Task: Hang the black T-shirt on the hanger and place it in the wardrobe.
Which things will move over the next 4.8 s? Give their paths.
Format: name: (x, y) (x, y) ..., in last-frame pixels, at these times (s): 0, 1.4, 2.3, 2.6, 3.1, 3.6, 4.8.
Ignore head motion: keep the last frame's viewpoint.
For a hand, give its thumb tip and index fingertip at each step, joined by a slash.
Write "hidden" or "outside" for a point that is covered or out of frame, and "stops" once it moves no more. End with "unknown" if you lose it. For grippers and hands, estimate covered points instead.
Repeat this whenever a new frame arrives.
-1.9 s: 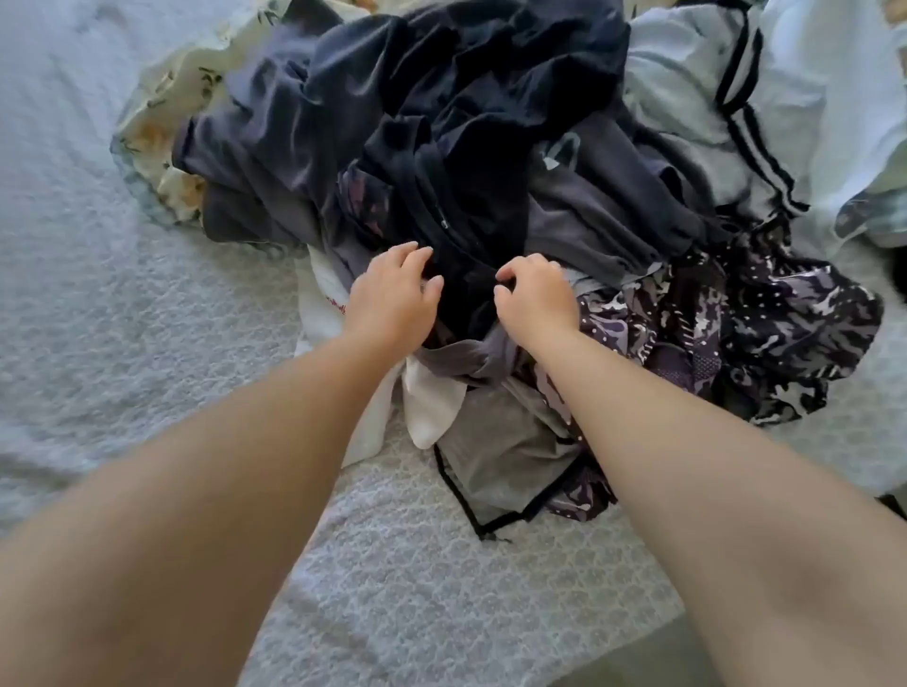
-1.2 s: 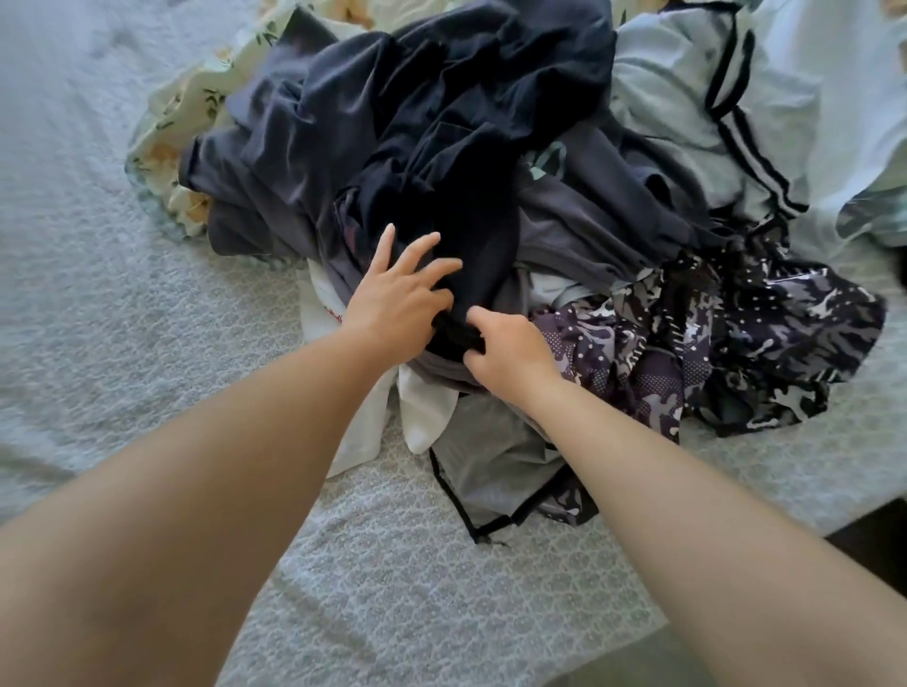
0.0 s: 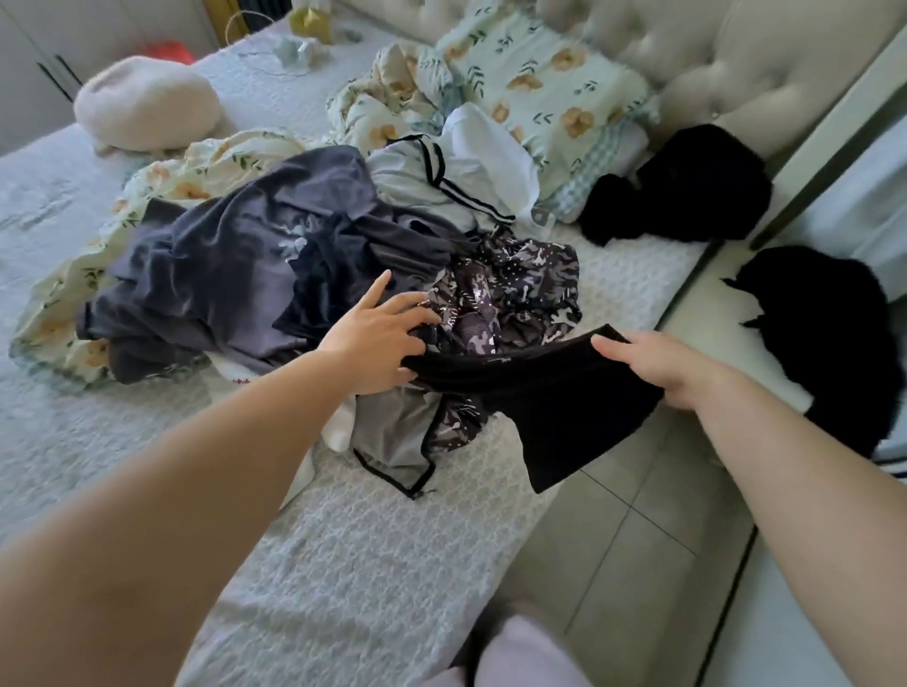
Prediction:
black T-shirt with pink print: (524, 385) (873, 443) outside hidden hidden hidden hidden
left hand: (419, 374)/(425, 355) outside outside unknown
right hand: (583, 339)/(585, 360) outside outside unknown

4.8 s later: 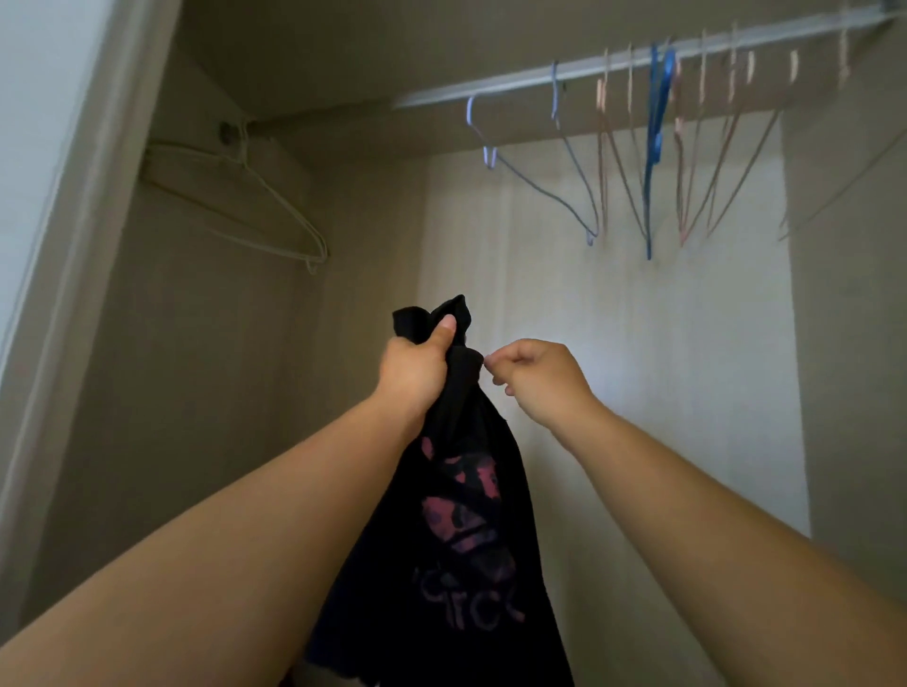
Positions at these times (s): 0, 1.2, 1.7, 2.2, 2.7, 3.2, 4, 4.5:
black T-shirt with pink print: (453, 524) (461, 306) (447, 324) (424, 353) (398, 564) outside outside outside
lavender wire hanger: (546, 156) (514, 146) (554, 168) (518, 203) (483, 490) (515, 620) outside outside
left hand: (450, 313)/(446, 337) (459, 171)/(457, 190) (457, 193)/(456, 205) (431, 211)/(425, 223) (432, 401)/(422, 435) (468, 557)/(450, 580) (398, 598)/(398, 614) (387, 570)/(385, 602)
right hand: (484, 356)/(482, 363) (510, 107)/(498, 110) (553, 145)/(532, 142) (537, 183)/(530, 187) (464, 413)/(471, 444) (534, 549)/(526, 582) (605, 645)/outside (573, 646)/outside

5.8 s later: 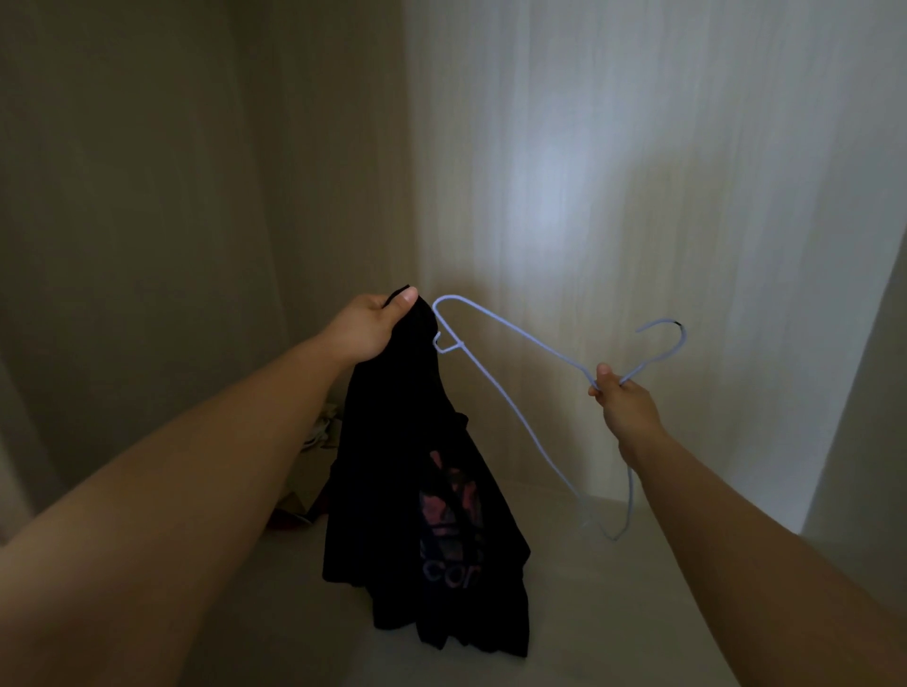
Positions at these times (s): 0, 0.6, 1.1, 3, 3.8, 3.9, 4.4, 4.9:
lavender wire hanger: (567, 404) (547, 405) (543, 389) (472, 314) (456, 302) (453, 305) (425, 331) (432, 351)
left hand: (413, 286)/(415, 319) (417, 287)/(407, 329) (432, 305)/(396, 339) (431, 285)/(438, 294) (419, 276)/(429, 277) (415, 278)/(425, 281) (385, 306)/(392, 316) (390, 328)/(395, 324)
right hand: (600, 365)/(587, 394) (575, 371)/(564, 399) (575, 341)/(563, 366) (488, 417)/(483, 432) (449, 434)/(440, 439) (455, 427)/(446, 435) (550, 385)/(537, 390) (579, 378)/(568, 385)

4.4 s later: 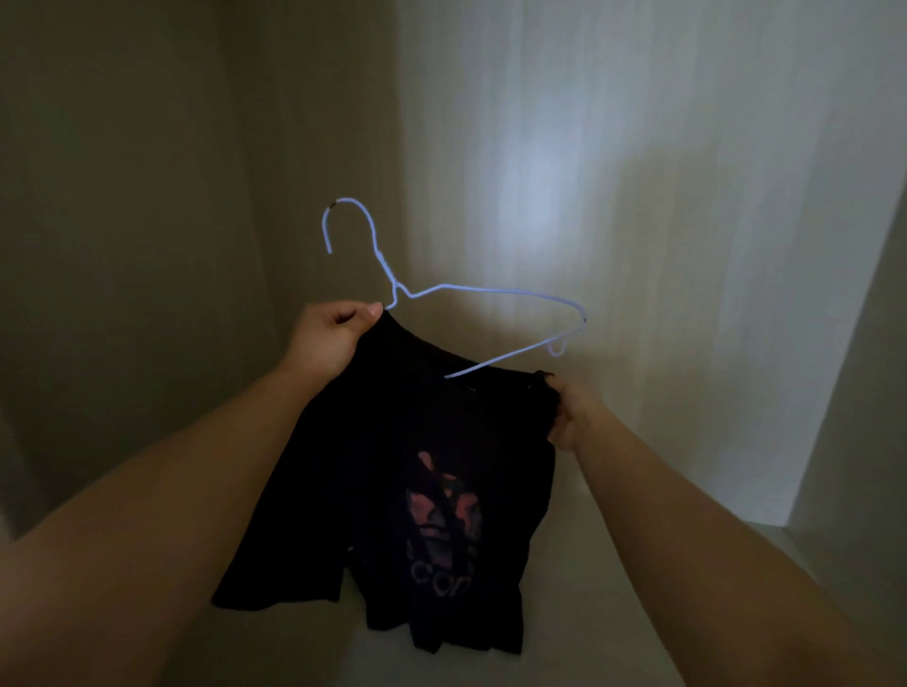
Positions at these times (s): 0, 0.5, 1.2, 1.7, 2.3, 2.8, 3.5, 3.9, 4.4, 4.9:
black T-shirt with pink print: (418, 482) (431, 488) (458, 494) (468, 500) (471, 480) (484, 454) (463, 442) (463, 410) (436, 262) (374, 160)
lavender wire hanger: (418, 329) (425, 349) (462, 368) (471, 368) (475, 342) (517, 294) (469, 266) (437, 224) (429, 8) outside
left hand: (377, 303)/(385, 313) (383, 325)/(388, 321) (436, 346)/(435, 351) (444, 348)/(448, 361) (408, 313)/(417, 326) (379, 269)/(387, 277) (372, 251)/(374, 264) (373, 211)/(362, 193) (515, 256)/(428, 155) (443, 188)/(336, 54)
right hand: (543, 382)/(530, 387) (572, 375)/(561, 382) (558, 327)/(556, 330) (504, 330)/(513, 339) (525, 319)/(524, 326) (576, 282)/(574, 284) (609, 285)/(604, 296) (591, 225)/(569, 242) (518, 22)/(494, 53) outside

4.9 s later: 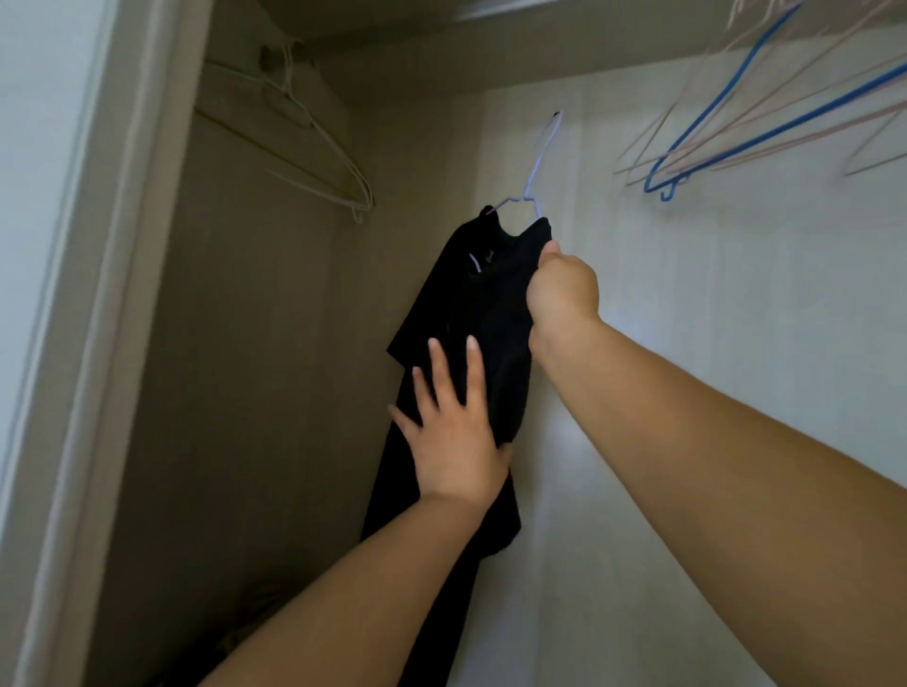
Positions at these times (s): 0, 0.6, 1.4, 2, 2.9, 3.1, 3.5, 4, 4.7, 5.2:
black T-shirt with pink print: (461, 404) (484, 293) (515, 241) (502, 258) (463, 293) (439, 305) (364, 288) (317, 277) (282, 585) (282, 585)
lavender wire hanger: (510, 224) (547, 124) (587, 27) outside (505, 38) (459, 52) (403, 74) (395, 63) hidden hidden
left hand: (512, 430)/(457, 339) (463, 308)/(466, 244) (502, 211)/(515, 157) (492, 213)/(502, 170) (420, 248)/(449, 155) (417, 262)/(436, 189) (380, 264)/(372, 207) (374, 315)/(372, 266) (384, 539)/(384, 479) outside
right hand: (548, 244)/(526, 264) (584, 144)/(561, 169) (607, 39)/(594, 74) (547, 29)/(553, 31) (476, 66)/(472, 88) (429, 79)/(431, 87) (369, 114)/(389, 92) (352, 168)/(364, 167) (455, 524)/(461, 489) outside

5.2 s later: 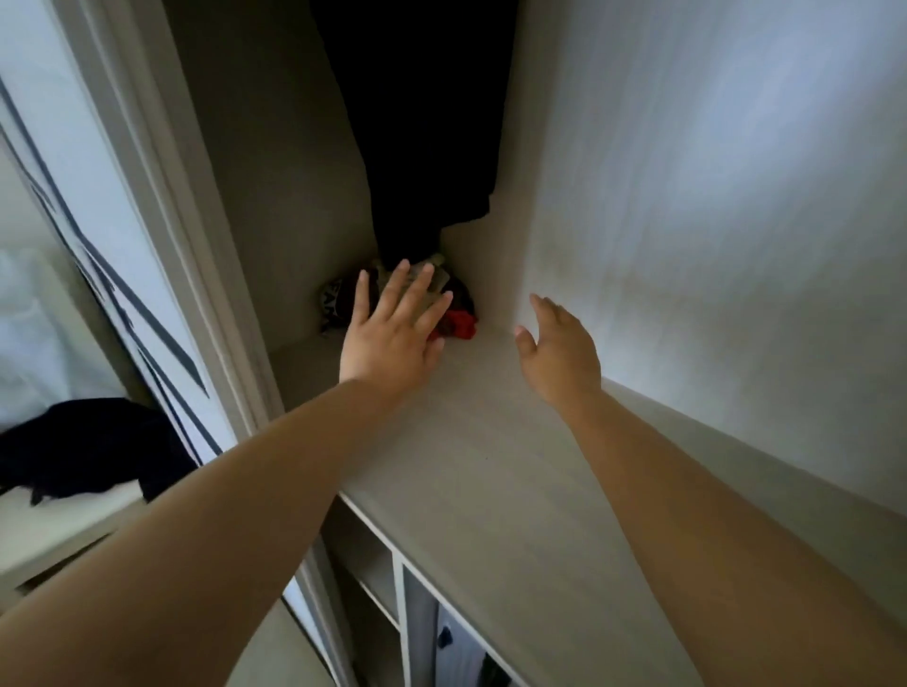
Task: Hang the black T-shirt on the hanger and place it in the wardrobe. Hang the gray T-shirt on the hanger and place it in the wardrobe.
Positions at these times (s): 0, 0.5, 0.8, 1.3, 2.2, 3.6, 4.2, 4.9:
left hand: (445, 333)/(450, 284) (364, 496)/(360, 421) (217, 592)/(200, 510) outside unknown
right hand: (520, 322)/(536, 292) (415, 468)/(428, 413) (278, 578)/(286, 511) outside outside outside outside outside

